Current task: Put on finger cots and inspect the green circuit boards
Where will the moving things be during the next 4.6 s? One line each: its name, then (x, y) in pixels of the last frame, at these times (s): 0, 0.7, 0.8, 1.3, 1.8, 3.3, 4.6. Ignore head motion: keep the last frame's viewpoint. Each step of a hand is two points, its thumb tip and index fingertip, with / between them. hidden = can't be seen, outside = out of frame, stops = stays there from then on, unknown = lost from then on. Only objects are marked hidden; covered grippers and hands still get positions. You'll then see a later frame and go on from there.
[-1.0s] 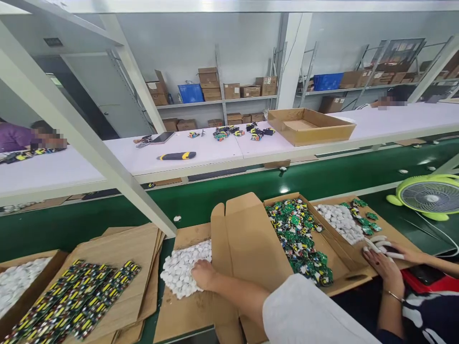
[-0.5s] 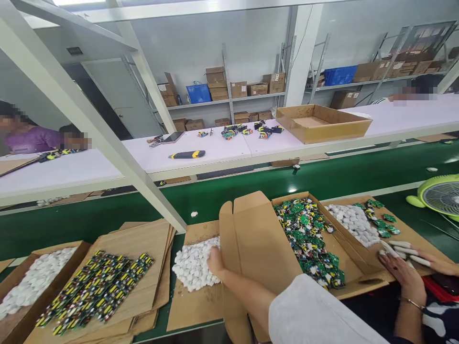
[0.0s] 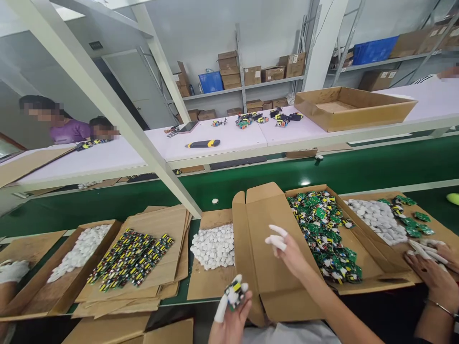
small green circuit board: (234, 295) (311, 302) (308, 303) (311, 325) (299, 329) (306, 318) (314, 313)
small white plastic cap: hidden hidden hidden (327, 342) (316, 336) (319, 322) (329, 320)
left hand: (233, 293)/(239, 280) (313, 300)/(323, 285) (311, 300)/(321, 285) outside/(314, 304) outside/(316, 310) (308, 327)/(314, 322) outside/(294, 288)
right hand: (268, 238)/(267, 230) (320, 310)/(306, 285) (324, 319)/(300, 290) outside/(300, 292) outside/(304, 329) outside/(286, 301) (344, 321)/(322, 295)

